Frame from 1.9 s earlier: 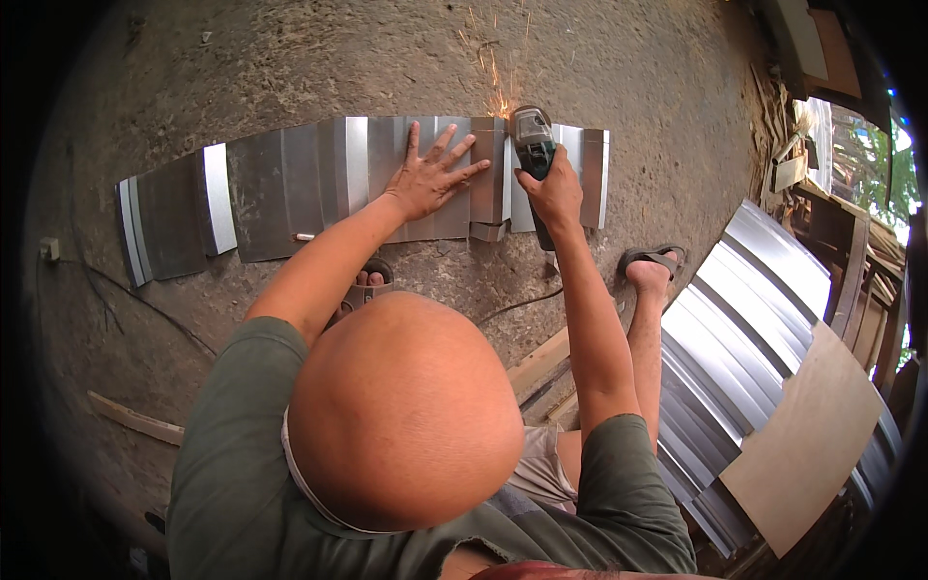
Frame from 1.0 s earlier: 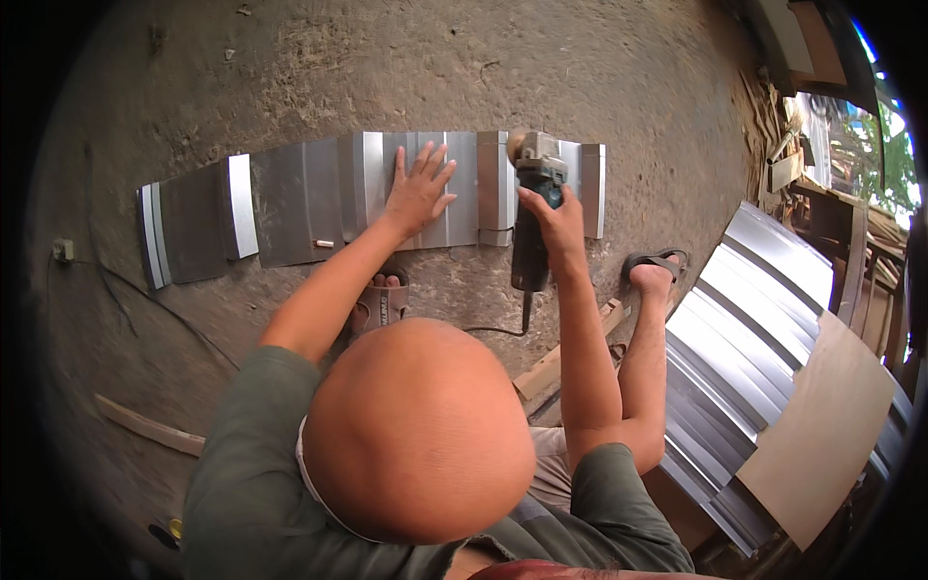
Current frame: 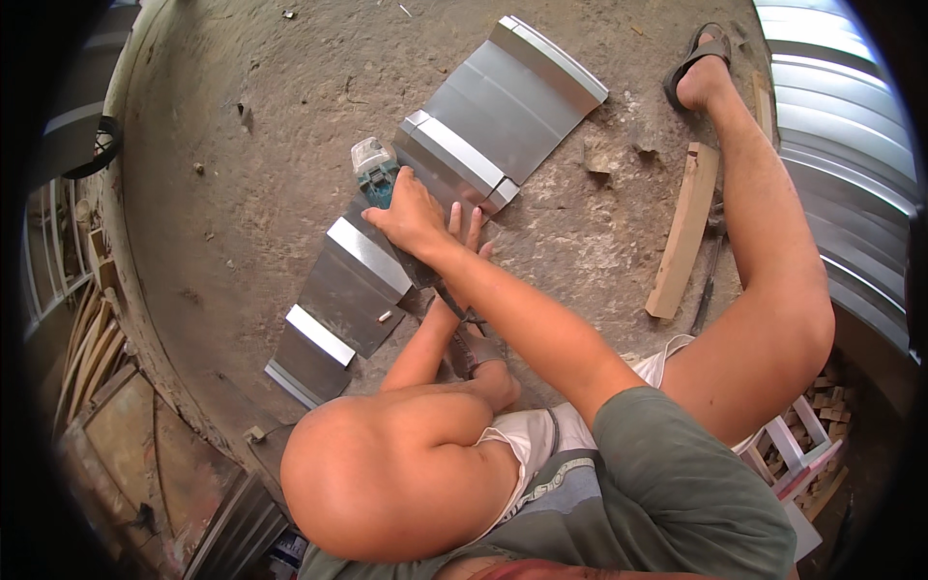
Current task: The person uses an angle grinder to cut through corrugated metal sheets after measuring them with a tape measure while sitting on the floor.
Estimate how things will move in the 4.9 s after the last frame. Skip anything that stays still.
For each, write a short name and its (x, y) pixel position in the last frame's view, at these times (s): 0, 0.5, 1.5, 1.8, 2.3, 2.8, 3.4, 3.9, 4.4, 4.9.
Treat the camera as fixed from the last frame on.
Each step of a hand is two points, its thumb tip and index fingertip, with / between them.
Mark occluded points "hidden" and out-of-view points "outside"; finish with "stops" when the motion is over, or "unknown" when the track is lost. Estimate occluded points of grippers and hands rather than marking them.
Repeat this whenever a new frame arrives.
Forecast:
angle grinder: (386, 193) (389, 190) (387, 182) (387, 181) (385, 179) (385, 178) (371, 216) (485, 166) (526, 146) (542, 126)
left hand: (489, 244)/(478, 210) (487, 244)/(473, 209) (486, 243)/(472, 209) (484, 242)/(471, 208) (487, 243)/(472, 209) (486, 243)/(471, 208) (489, 243)/(476, 207) (462, 238)/(447, 215) (553, 208)/(526, 194) (447, 120)/(431, 123)
right hand: (369, 213)/(404, 183) (375, 208)/(410, 181) (371, 204)/(407, 172) (371, 203)/(408, 172) (374, 200)/(413, 164) (372, 198)/(413, 161) (365, 183)/(384, 188) (494, 130)/(479, 140) (521, 135)/(511, 142) (530, 138)/(537, 139)

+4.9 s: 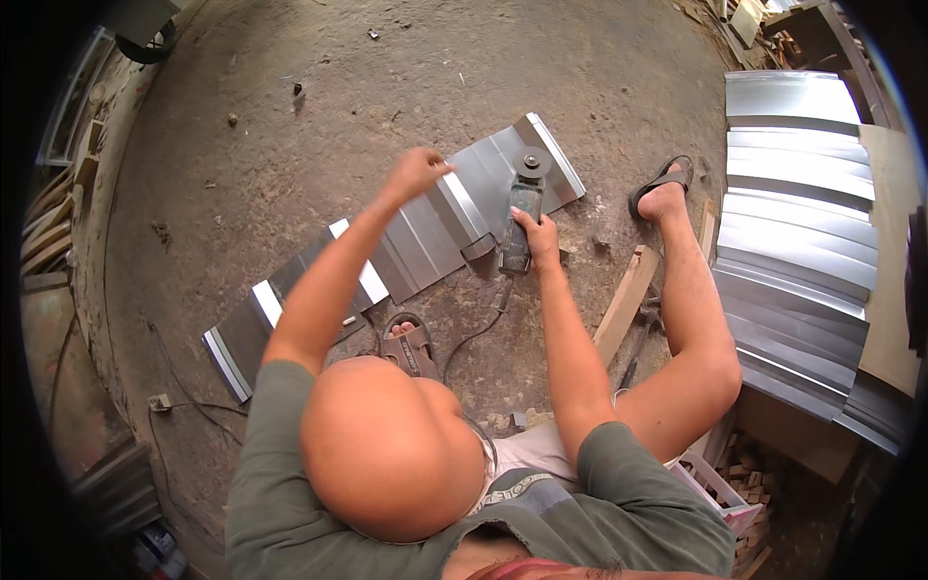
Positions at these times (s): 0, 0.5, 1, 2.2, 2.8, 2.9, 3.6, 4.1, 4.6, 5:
small metal offcut: hidden hidden hidden hidden hidden hidden hidden (443, 166) (444, 165) (411, 165)
left hand: (459, 176)/(443, 174) (440, 172)/(430, 172) (435, 170)/(428, 169) (435, 176)/(426, 178) (443, 182)/(440, 181) (445, 188)/(442, 185) (446, 194)/(442, 191) (444, 170)/(436, 170) (443, 172)/(439, 170) (429, 166)/(429, 165)
right hand: (513, 211)/(517, 215) (508, 221)/(531, 220) (455, 228)/(460, 202) (449, 227)/(459, 204) (445, 230)/(455, 210) (444, 231)/(454, 211) (441, 235)/(450, 215) (440, 235)/(456, 206) (433, 237)/(451, 212) (425, 238)/(447, 211)

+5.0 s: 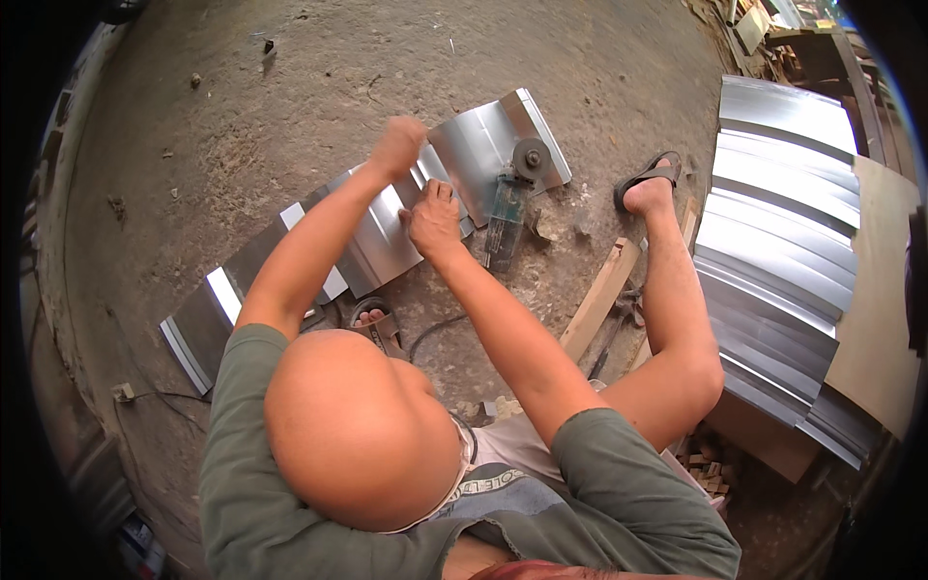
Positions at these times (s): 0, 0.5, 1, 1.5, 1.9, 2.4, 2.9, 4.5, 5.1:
angle grinder: (510, 206) (510, 206) (510, 206) (510, 206) (514, 199) (527, 192) (522, 194) (576, 159) (564, 141)
narrow corrugated metal sheet: (360, 232) (352, 237) (357, 233) (344, 232) (344, 232) (355, 219) (347, 224) (361, 174) (385, 216)
small metal offcut: (393, 135) (351, 133) (343, 59) hidden hidden hidden hidden hidden hidden
left hand: (414, 138)/(413, 136) (360, 128)/(359, 137) (337, 52)/(338, 60) (287, 272)/(292, 276) (327, 325)/(340, 336) (252, 336)/(271, 331) (227, 317)/(233, 319) (339, 167)/(323, 155) (468, 184)/(467, 175)
right hand: (403, 215)/(429, 188) (403, 214)/(430, 189) (410, 215)/(435, 190) (430, 207)/(452, 181) (522, 207)/(548, 206) (499, 224)/(523, 224) (491, 227)/(523, 227) (561, 207)/(556, 184) (556, 207)/(549, 173)

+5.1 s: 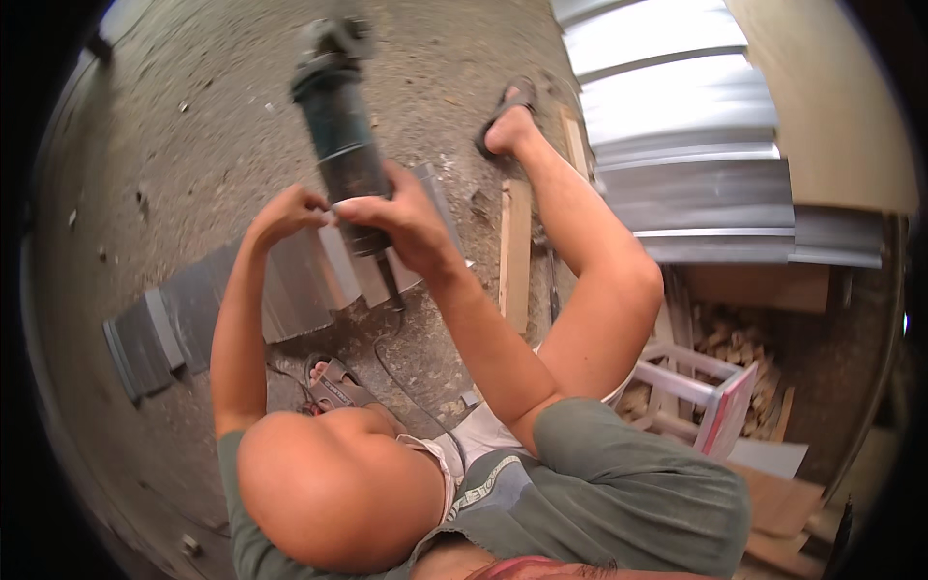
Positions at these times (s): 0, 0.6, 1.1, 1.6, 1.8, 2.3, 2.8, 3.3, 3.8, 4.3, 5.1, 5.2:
angle grinder: (342, 145) (319, 167) (345, 154) (335, 151) (334, 150) (336, 157) (380, 133) (410, 157) (413, 177) (415, 172) (413, 190) (413, 190)
narrow corrugated metal sheet: (283, 283) (313, 307) (290, 285) (301, 277) (301, 280) (314, 285) (317, 273) stops
orange and black tape measure: (303, 424) (303, 424) (303, 424) (303, 424) (303, 424) (303, 424) (303, 424) (303, 424) hidden hidden (255, 345) (258, 347)
left hand: (332, 218)/(331, 210) (398, 224)/(404, 202) (446, 238)/(453, 206) (491, 285)/(486, 230) (505, 246)/(492, 198) (515, 257)/(504, 221) (222, 294)/(216, 298) (241, 327)/(216, 327) (340, 429)/(312, 425) (314, 453)/(297, 442) (288, 424)/(278, 409) (291, 416)/(281, 401)
right hand: (353, 206)/(353, 177) (326, 234)/(328, 204) (351, 214)/(359, 187) (350, 215)/(355, 188) (353, 219)/(356, 194) (351, 214)/(358, 191) (387, 179)/(392, 169) (409, 184)/(414, 182) (403, 201)/(428, 196) (386, 204)/(408, 184) (264, 387)/(254, 358) (272, 387)/(265, 348)

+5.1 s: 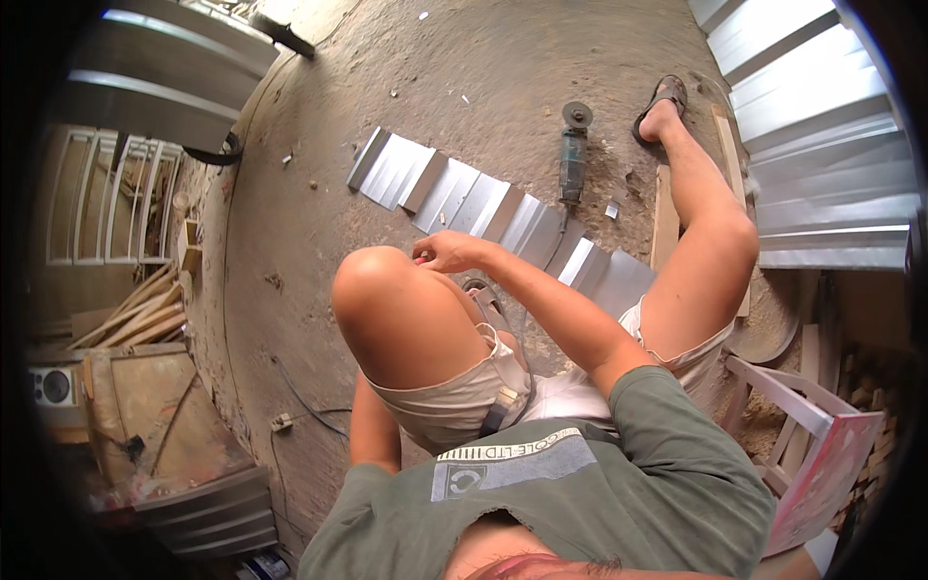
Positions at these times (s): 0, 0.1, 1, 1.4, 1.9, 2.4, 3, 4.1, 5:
angle grinder: (573, 157) (573, 157) (573, 157) (573, 157) (573, 157) (573, 157) (573, 157) (592, 138) (597, 171)
orange and black tape measure: (423, 260) (426, 261) (515, 164) (521, 163) (523, 163) (532, 150) (534, 167) stops
left hand: (425, 323)/(424, 317) (430, 315)/(429, 310) (465, 256)/(465, 259) (474, 251)/(473, 249) (468, 258)/(472, 257) (477, 252)/(482, 257) stops
right hand: (415, 275)/(417, 261) (421, 276)/(429, 256) (519, 171)/(514, 161) (534, 166)/(522, 157) (535, 166)/(526, 159) (550, 150)/(537, 145) (555, 163)/(551, 143) (597, 122)/(593, 131) (623, 149)/(586, 162)

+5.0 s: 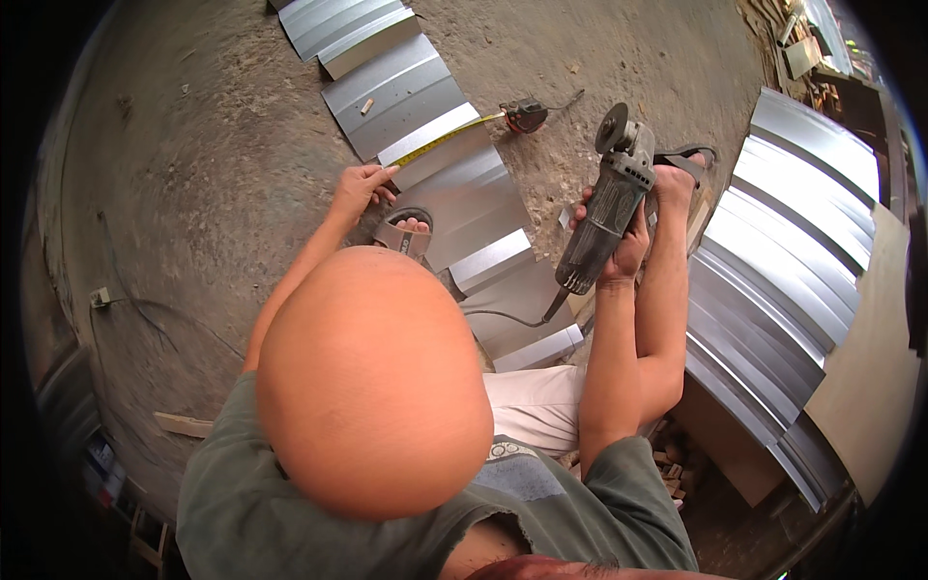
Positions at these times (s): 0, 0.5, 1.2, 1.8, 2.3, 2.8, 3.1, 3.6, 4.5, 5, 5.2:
angle grinder: (609, 203) (565, 211) (532, 191) (533, 191) (539, 194) (566, 200) (549, 194) (535, 175) stops
left hand: (395, 168)/(393, 181) (397, 169)/(396, 183) (397, 170)/(397, 183) (397, 169)/(397, 184) (394, 168)/(391, 184) (421, 159)/(409, 132) (448, 165)/(440, 124) stops
right hand: (645, 199)/(602, 180) (576, 194)/(560, 200) (525, 173)/(522, 187) (526, 170)/(521, 186) (538, 177)/(530, 191) (571, 190)/(553, 191) (536, 189)/(539, 185) (520, 170)/(523, 172) stops

